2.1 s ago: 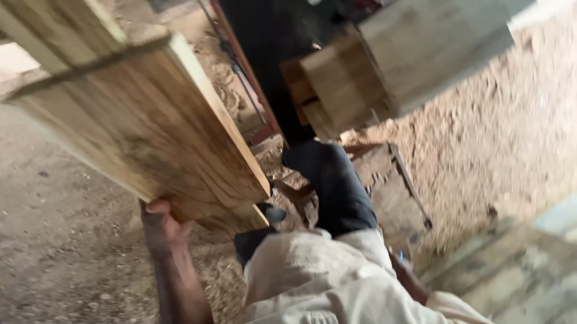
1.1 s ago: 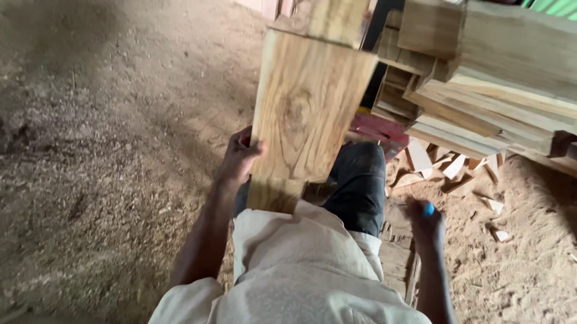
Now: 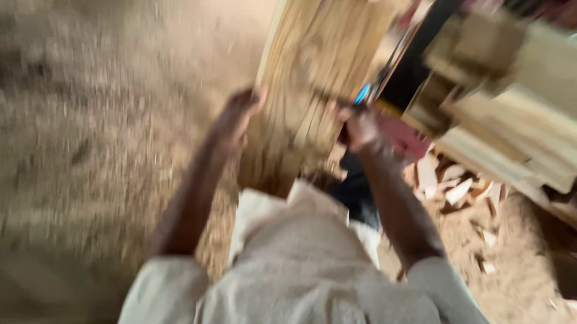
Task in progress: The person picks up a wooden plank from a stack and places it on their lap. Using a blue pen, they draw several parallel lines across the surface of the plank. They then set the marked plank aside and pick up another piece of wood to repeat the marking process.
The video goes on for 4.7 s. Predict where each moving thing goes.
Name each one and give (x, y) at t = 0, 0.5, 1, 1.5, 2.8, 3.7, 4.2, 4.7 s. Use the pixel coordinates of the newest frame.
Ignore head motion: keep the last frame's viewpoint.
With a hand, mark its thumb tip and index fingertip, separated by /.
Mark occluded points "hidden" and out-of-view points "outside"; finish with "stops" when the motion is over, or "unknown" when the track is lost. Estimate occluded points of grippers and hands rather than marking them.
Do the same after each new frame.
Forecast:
knotted wooden plank with tenons: (316, 67) (353, 89) (397, 118) (437, 121) (447, 195) (379, 205) (460, 211) (443, 264)
blue and white pen: (362, 96) (413, 99) (470, 129) (450, 164) hidden (397, 261) (503, 297) outside
blue pen cap: (363, 93) (416, 96) (473, 126) (458, 162) hidden (415, 261) (509, 300) outside
left hand: (261, 94)/(262, 87) (315, 122)/(316, 121) (350, 131)/(352, 131) (387, 95)/(385, 99) (369, 190)/(383, 159) (326, 187)/(311, 169) (354, 173)/(347, 160) (395, 225)/(377, 209)
right hand: (338, 101)/(333, 97) (388, 108)/(382, 88) (432, 146)/(432, 111) (429, 157)/(432, 142) (437, 237)/(422, 205) (404, 251)/(396, 249) (493, 280)/(485, 259) (472, 308)/(455, 291)

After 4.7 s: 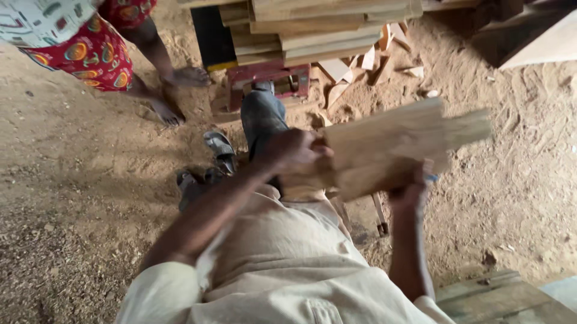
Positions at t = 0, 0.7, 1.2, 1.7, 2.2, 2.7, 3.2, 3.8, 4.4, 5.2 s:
knotted wooden plank with tenons: (383, 148) (372, 208) (370, 207) (367, 202) (354, 197) stops
pale wooden plank with tenons: outside outside outside (305, 21) (309, 24) (307, 26) (255, 101) (267, 136) (270, 160) (281, 153)
blue and white pen: (430, 177) (390, 179) (379, 170) (379, 159) (363, 58) (361, 66) (317, 171) (381, 104) (375, 116) (373, 94)
blue pen cap: (432, 177) (390, 178) (378, 169) (378, 158) (364, 55) (364, 63) (313, 173) (381, 102) (377, 112) (375, 89)
left hand: (325, 151)/(305, 148) outside (211, 18)/(202, 40) (285, 166)/(288, 174) (278, 158)/(282, 158) (233, 139)/(235, 118) (207, 106)/(238, 82) (208, 128)/(239, 108) (163, 185)/(195, 172) (202, 168)/(203, 172)
right hand: (427, 160)/(408, 156) (381, 175)/(387, 172) (363, 167)/(373, 169) (361, 154)/(369, 154) (357, 60)/(330, 49) (335, 65)/(313, 47) (299, 141)/(307, 121) (367, 97)/(373, 99) (360, 101)/(355, 108) (364, 96)/(362, 91)

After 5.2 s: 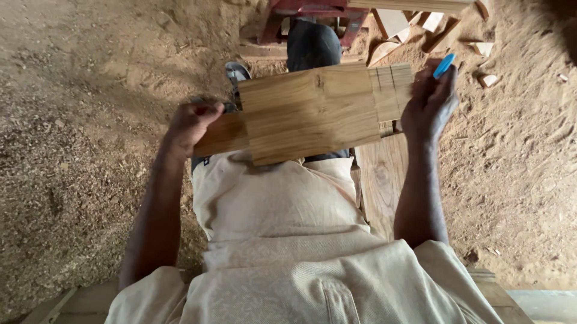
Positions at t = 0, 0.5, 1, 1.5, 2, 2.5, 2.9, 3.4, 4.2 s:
pale wooden plank with tenons: (309, 112) (309, 113) (317, 111) (317, 111) (317, 111) (317, 111) (322, 111) (346, 109) (313, 110)
blue and white pen: (439, 72) (390, 71) (301, 111) (310, 112) (344, 84) (335, 78) (398, 81) (432, 117) (388, 105)
blue pen cap: (444, 66) (410, 47) (299, 105) (277, 70) (294, 81) (291, 60) (425, 40) (460, 136) (405, 134)
left hand: (220, 108)/(221, 112) (214, 109)/(215, 122) (298, 101)/(306, 94) (270, 64)/(280, 66) (277, 74)/(285, 74) (274, 50)/(281, 56) (258, 105)/(236, 93) (276, 146)/(245, 123) (262, 157)/(225, 147)
right hand: (428, 71)/(427, 64) (401, 68)/(377, 62) (307, 119)/(296, 118) (312, 107)/(300, 93) (360, 88)/(362, 79) (352, 91)/(355, 83) (378, 90)/(374, 93) (410, 105)/(419, 105) (375, 88)/(376, 82)

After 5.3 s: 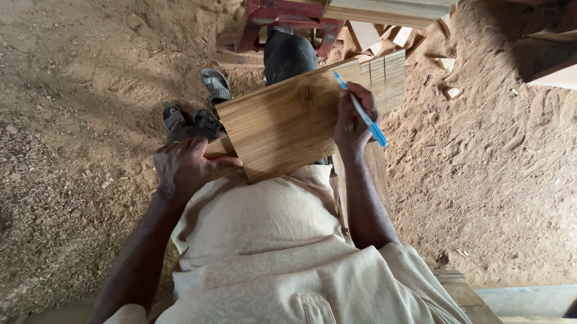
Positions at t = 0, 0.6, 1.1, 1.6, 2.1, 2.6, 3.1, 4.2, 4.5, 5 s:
pale wooden plank with tenons: (293, 119) (292, 118) (293, 119) (294, 119) (295, 118) (296, 120) (302, 118) (310, 114) stops
blue and white pen: (360, 108) (354, 108) (340, 115) (338, 118) (342, 118) (343, 116) (329, 133) (295, 147) (285, 146) (283, 149)
blue pen cap: (379, 135) (374, 134) (365, 138) (365, 138) (369, 138) (368, 138) (355, 154) (325, 164) (315, 162) (312, 164)
left hand: (241, 165)/(204, 154) (242, 164)/(205, 152) (242, 164)/(207, 149) (243, 165)/(207, 150) (243, 164)/(210, 147) (245, 163)/(209, 149) (246, 162)/(208, 149) (254, 158)/(219, 138) (254, 156)/(219, 141) (253, 158)/(216, 144)
right hand: (346, 92)/(348, 87) (340, 93)/(340, 89) (328, 100)/(328, 96) (324, 103)/(322, 101) (325, 104)/(323, 101) (323, 107)/(321, 104) (312, 121)/(309, 116) (276, 136)/(274, 130) (266, 138)/(262, 131) (262, 141)/(259, 133)

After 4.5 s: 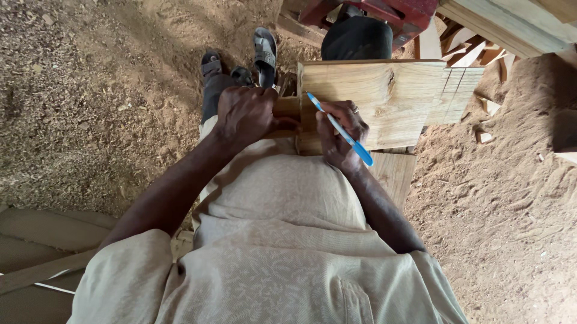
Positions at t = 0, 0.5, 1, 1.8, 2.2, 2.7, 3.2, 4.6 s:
pale wooden plank with tenons: (368, 106) (367, 106) (366, 107) (363, 107) (362, 107) (361, 106) (360, 106) (356, 106)
blue and white pen: (339, 128) (337, 130) (336, 131) (362, 133) (350, 131) (338, 131) (372, 132) (408, 110)
blue pen cap: (363, 154) (361, 155) (360, 156) (383, 160) (371, 158) (359, 156) (392, 157) (427, 137)
left hand: (302, 128)/(271, 101) (300, 129)/(267, 103) (298, 128)/(269, 99) (297, 132)/(261, 112) (296, 133)/(260, 112) (295, 132)/(261, 107) (293, 131)/(260, 105) (292, 129)/(270, 92)
right hand: (323, 114)/(323, 106) (319, 116)/(320, 106) (318, 115)/(320, 107) (346, 114)/(347, 108) (334, 114)/(335, 108) (324, 116)/(325, 110) (360, 114)/(361, 109) (393, 94)/(395, 88)

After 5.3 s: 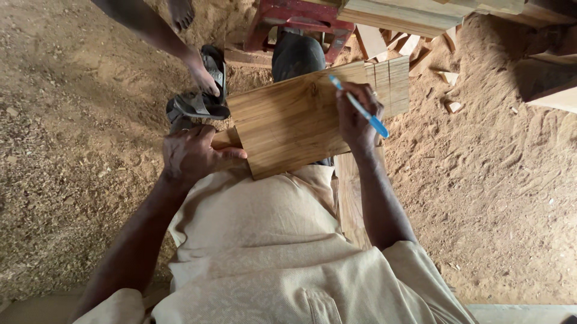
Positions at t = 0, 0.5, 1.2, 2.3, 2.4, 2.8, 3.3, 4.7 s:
pale wooden plank with tenons: (299, 119) (299, 119) (302, 120) (319, 100) (322, 96) (326, 104) (326, 108) (330, 110)
blue and white pen: (359, 106) (364, 100) (359, 106) (444, 118) (443, 120) (407, 116) (390, 108) (373, 110)
blue pen cap: (380, 128) (383, 124) (379, 129) (452, 127) (450, 128) (415, 144) (399, 135) (388, 134)
left hand: (247, 155)/(218, 125) (246, 155)/(218, 126) (248, 156)/(223, 119) (256, 114)/(225, 94) (259, 107)/(235, 78) (266, 113)/(231, 98) (267, 118)/(232, 103) (275, 118)/(243, 103)
right hand: (341, 91)/(343, 86) (349, 87)/(350, 82) (346, 91)/(347, 86) (440, 88)/(429, 87) (446, 92)/(436, 89) (410, 96)/(408, 79) (387, 84)/(386, 77) (363, 92)/(362, 86)

